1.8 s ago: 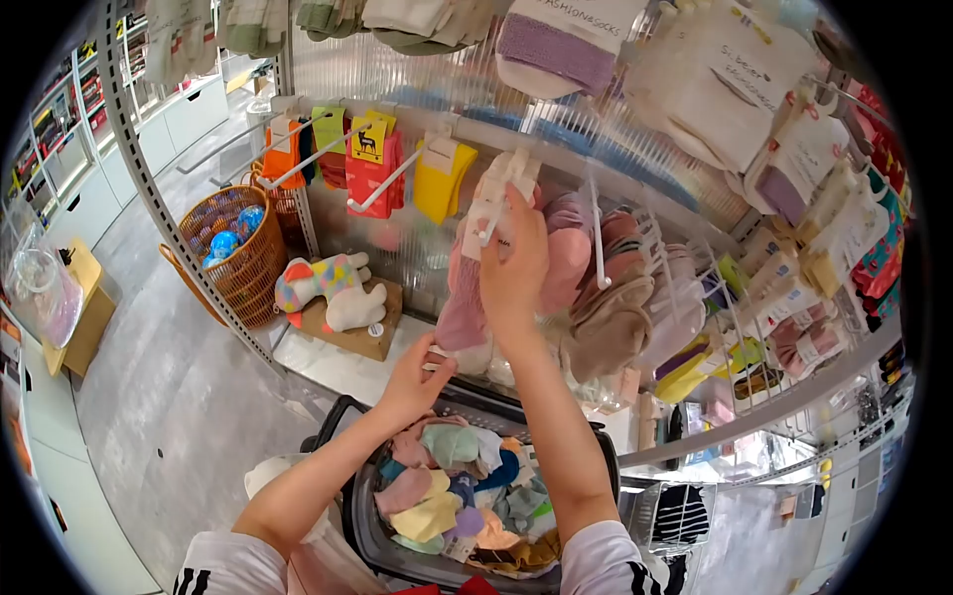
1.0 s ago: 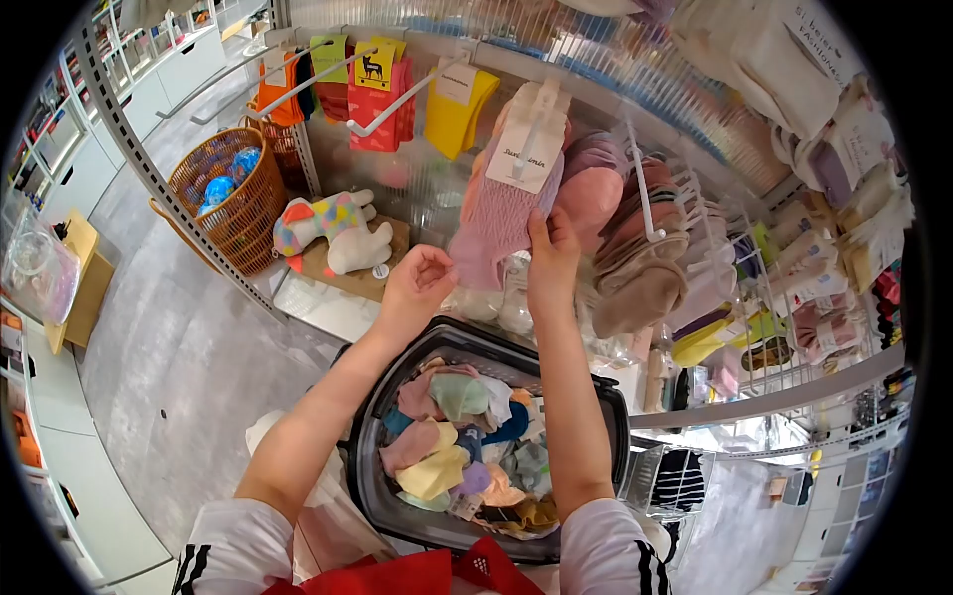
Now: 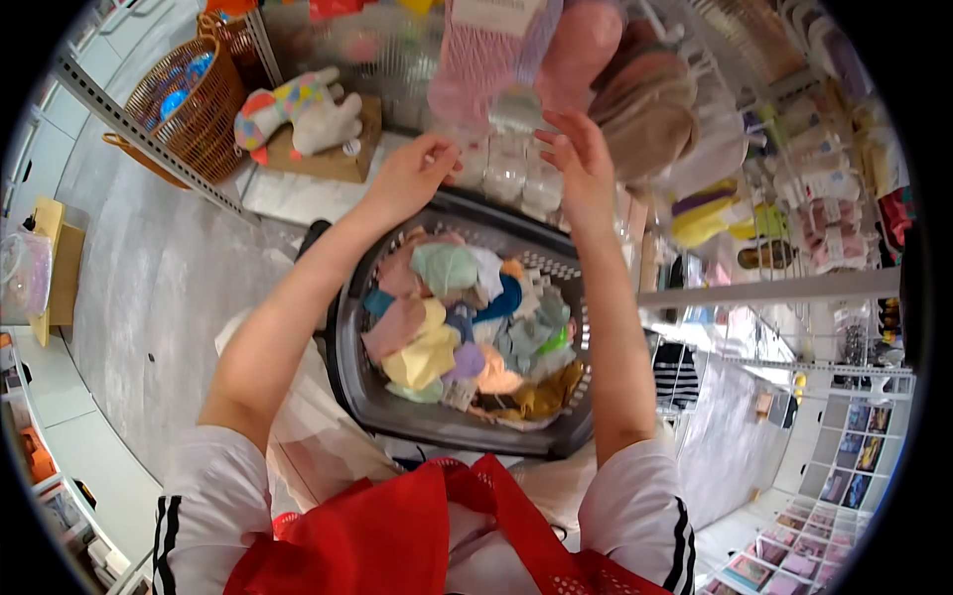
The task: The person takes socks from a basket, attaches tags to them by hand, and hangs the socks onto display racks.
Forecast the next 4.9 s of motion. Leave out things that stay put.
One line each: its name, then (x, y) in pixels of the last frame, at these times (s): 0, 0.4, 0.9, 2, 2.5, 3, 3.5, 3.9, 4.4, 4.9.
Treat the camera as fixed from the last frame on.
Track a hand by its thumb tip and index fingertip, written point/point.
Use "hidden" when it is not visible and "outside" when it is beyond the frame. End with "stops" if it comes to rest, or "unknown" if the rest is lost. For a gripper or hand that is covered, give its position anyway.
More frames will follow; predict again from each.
orange ribbed socks: (512, 269) (512, 269) (512, 269) (497, 273) (504, 295) (524, 301) (523, 290) (535, 298) (533, 294) (538, 155)
left hand: (454, 154)/(452, 155) (472, 290)/(474, 278) (520, 312)/(542, 304) (517, 232)/(522, 211) (512, 233)/(507, 207) (519, 272)/(512, 230) (535, 254)/(537, 269) (535, 290)/(526, 293) (531, 282)/(522, 287) (529, 222)/(526, 209)
right hand: (558, 139)/(564, 111) (616, 293)/(613, 280) (601, 303)/(608, 286) (530, 309)/(537, 294) (512, 301)/(504, 281) (533, 289)/(537, 265) (568, 267)/(562, 246) (585, 258)/(572, 261) (591, 266)/(578, 259) (581, 89)/(590, 55)

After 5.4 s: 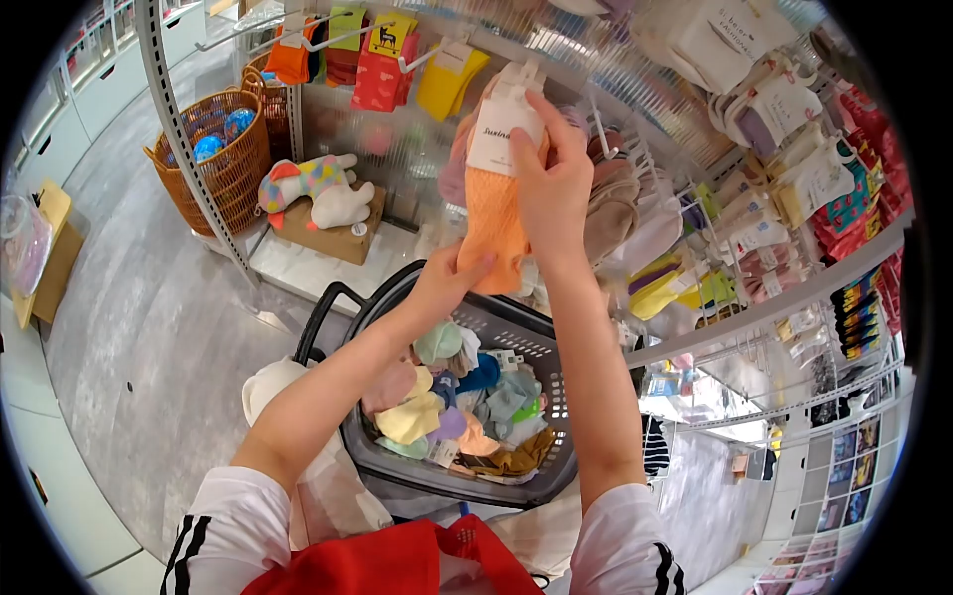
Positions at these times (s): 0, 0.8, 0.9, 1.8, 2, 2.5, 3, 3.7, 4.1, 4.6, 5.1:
orange ribbed socks: (497, 201) (494, 148) (493, 144) (490, 160) stops
teal blue socks: (479, 373) (479, 373) (479, 373) (479, 373) (489, 366) (494, 348) (511, 319) (505, 389) (506, 374) (512, 360) (496, 307)
left hand: (493, 258)/(495, 256) (471, 213)/(480, 184) (464, 209)/(476, 193) (467, 396)/(481, 389) (479, 390)/(489, 361) (497, 338)/(500, 334) (495, 314)/(499, 300) (526, 379)/(531, 385) (531, 362)/(538, 369) (519, 344)/(516, 345) (497, 292)/(494, 282)
right hand: (518, 137)/(534, 102) (521, 114)/(533, 94) (523, 110)/(544, 92) (597, 350)/(604, 338) (601, 344)/(607, 332) (598, 336)/(593, 328) (556, 334)/(551, 328) (554, 329)/(536, 324) (553, 339)/(528, 339) (538, 339)/(524, 333) (539, 347)/(522, 335)

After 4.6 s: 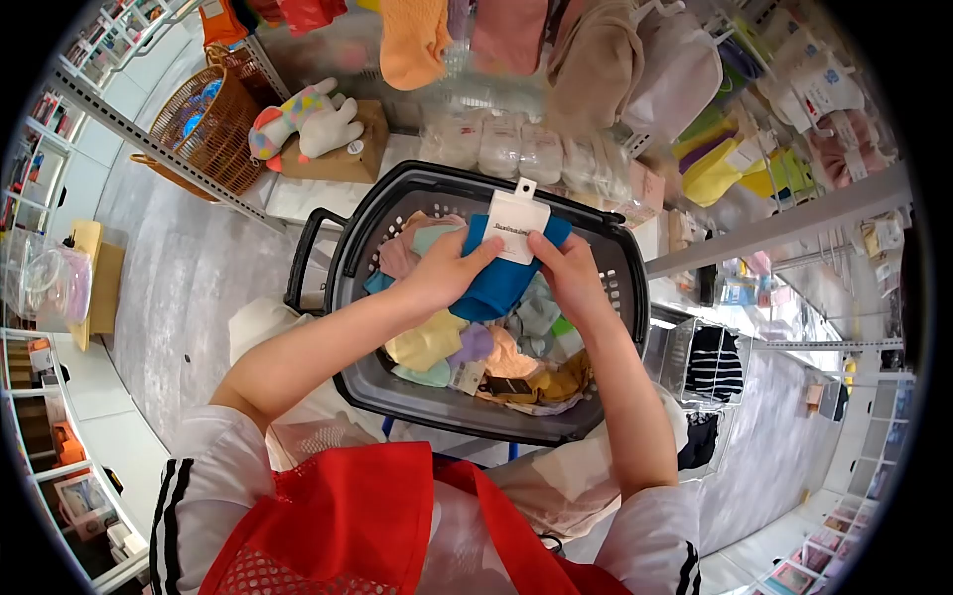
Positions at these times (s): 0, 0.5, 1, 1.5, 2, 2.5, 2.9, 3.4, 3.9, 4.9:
teal blue socks: (506, 265) (458, 196) (128, 127) (117, 117) (127, 100) (123, 90) (132, 92) (201, 31) (212, 22) (218, 24)
left hand: (502, 243)/(508, 245) (442, 176)/(451, 165) (94, 121)/(108, 109) (91, 113)/(95, 103) (103, 99)/(106, 86) (106, 90)/(101, 77) (117, 85)/(116, 73) (190, 56)/(180, 48) (208, 51)/(190, 52) (349, 210)/(346, 197)
right hand: (533, 233)/(519, 227) (538, 244)/(519, 230) (374, 219)/(368, 214) (116, 113)/(104, 103) (114, 93)/(109, 79) (114, 89)/(107, 76) (123, 91)/(111, 82) (195, 21)/(203, 0) (210, 32)/outside (586, 257)/(610, 232)

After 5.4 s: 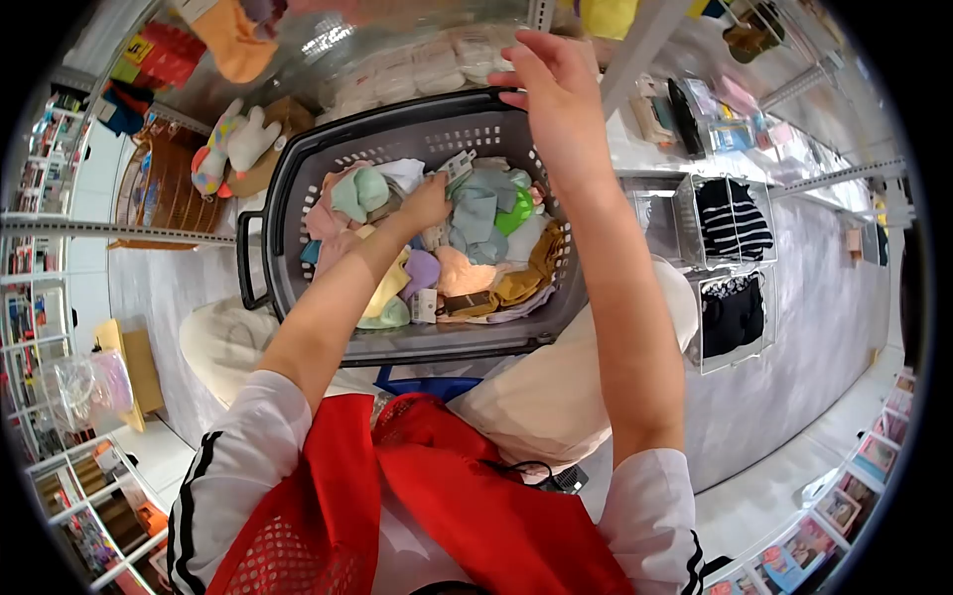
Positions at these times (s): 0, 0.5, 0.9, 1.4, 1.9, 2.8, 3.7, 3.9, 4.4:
sage green ribbed socks: (451, 176) (400, 201) (349, 213) (355, 192) (355, 197) (362, 187) (185, 84) (183, 98) (189, 95)
left hand: (445, 195)/(443, 180) (384, 173)/(395, 165) (325, 170)/(358, 170) (320, 134)/(357, 134) (308, 135)/(354, 140) (354, 162)/(367, 157) (212, 110)/(239, 88) (205, 111)/(238, 90) (222, 110)/(257, 87)
right hand: (518, 50)/(517, 39) (477, 73)/(479, 67) (364, 196)/(368, 184) (369, 177)/(360, 140) (371, 194)/(362, 157) (367, 201)/(375, 174) (108, 82)/(97, 47) (115, 82)/(118, 40) (101, 87)/(112, 52)

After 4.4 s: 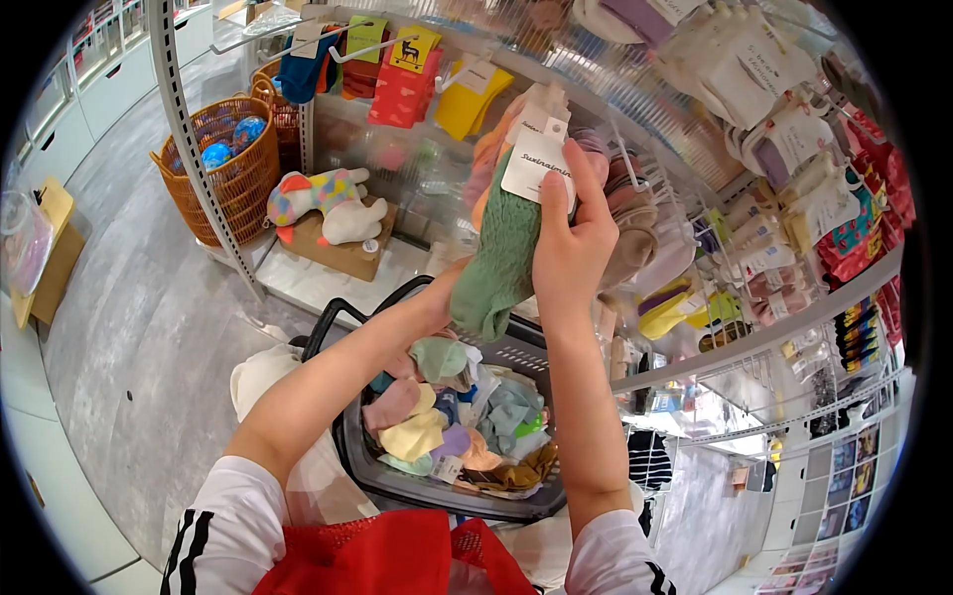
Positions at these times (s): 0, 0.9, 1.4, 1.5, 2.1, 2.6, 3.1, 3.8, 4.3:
sage green ribbed socks: (509, 238) (515, 215) (499, 185) (501, 197) (507, 217) (511, 234) stops
blue bear-print socks: (445, 402) (445, 402) (445, 402) (445, 402) (445, 402) (455, 414) (504, 391) (518, 347) (532, 359)
left hand: (492, 261)/(511, 263) (493, 267)/(498, 263) (479, 225)/(485, 237) (478, 218)/(486, 243) (461, 400)/(452, 401) (441, 412)/(456, 409) (497, 364)/(492, 363) (495, 325)/(505, 326) (498, 317)/(505, 327)
right hand: (552, 177)/(564, 150) (537, 189)/(555, 149) (525, 165)/(542, 129) (527, 165)/(548, 122) (575, 384)/(586, 357) (575, 388)/(588, 362) (551, 386)/(549, 370) (516, 399)/(525, 369) (547, 374)/(547, 367)

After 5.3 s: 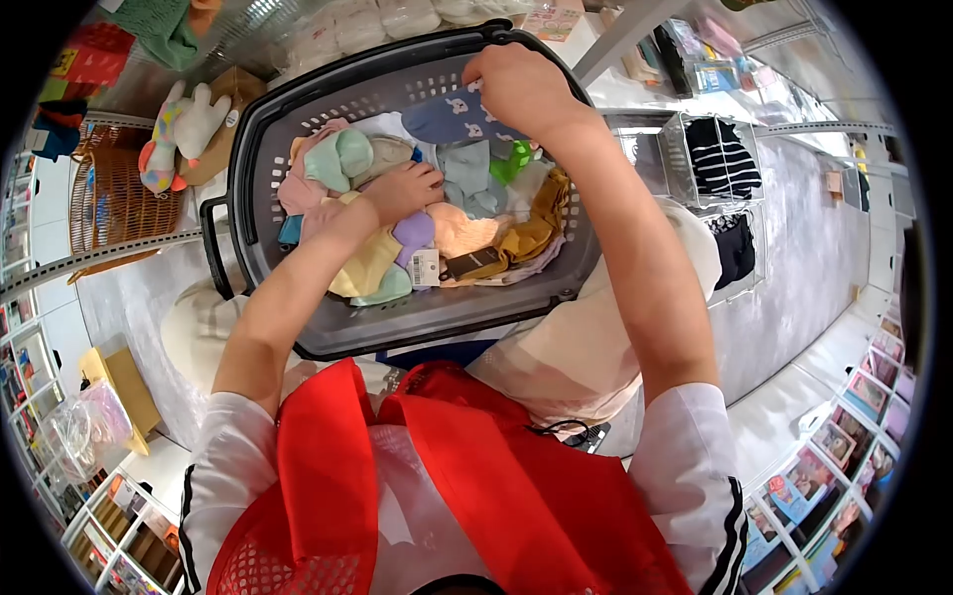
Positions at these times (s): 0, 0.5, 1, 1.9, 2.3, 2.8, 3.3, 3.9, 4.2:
blue bear-print socks: (451, 118) (450, 102) (475, 134) stops
neon green socks: hidden (395, 202) (375, 171) (387, 172) (389, 125) (417, 94) (349, 201) (354, 164) (380, 130)
neon green socks: hidden hidden (344, 224) (332, 153) (318, 141) (297, 186) (349, 236) (333, 206) (319, 163)
left hand: (421, 202)/(436, 196) (371, 200)/(377, 196) (316, 203)/(310, 201) (329, 149)/(363, 131) (292, 131)/(323, 113) (272, 142)/(313, 143) (337, 183)/(359, 194) (324, 151)/(361, 145) (309, 136)/(336, 118)
right hand: (493, 83)/(472, 79) (487, 72)/(471, 65) (402, 88)/(403, 62) (371, 137)/(375, 100) (411, 82)/(417, 68) (420, 70)/(428, 42) (346, 224)/(314, 166) (341, 159)/(364, 146) (382, 99)/(390, 97)

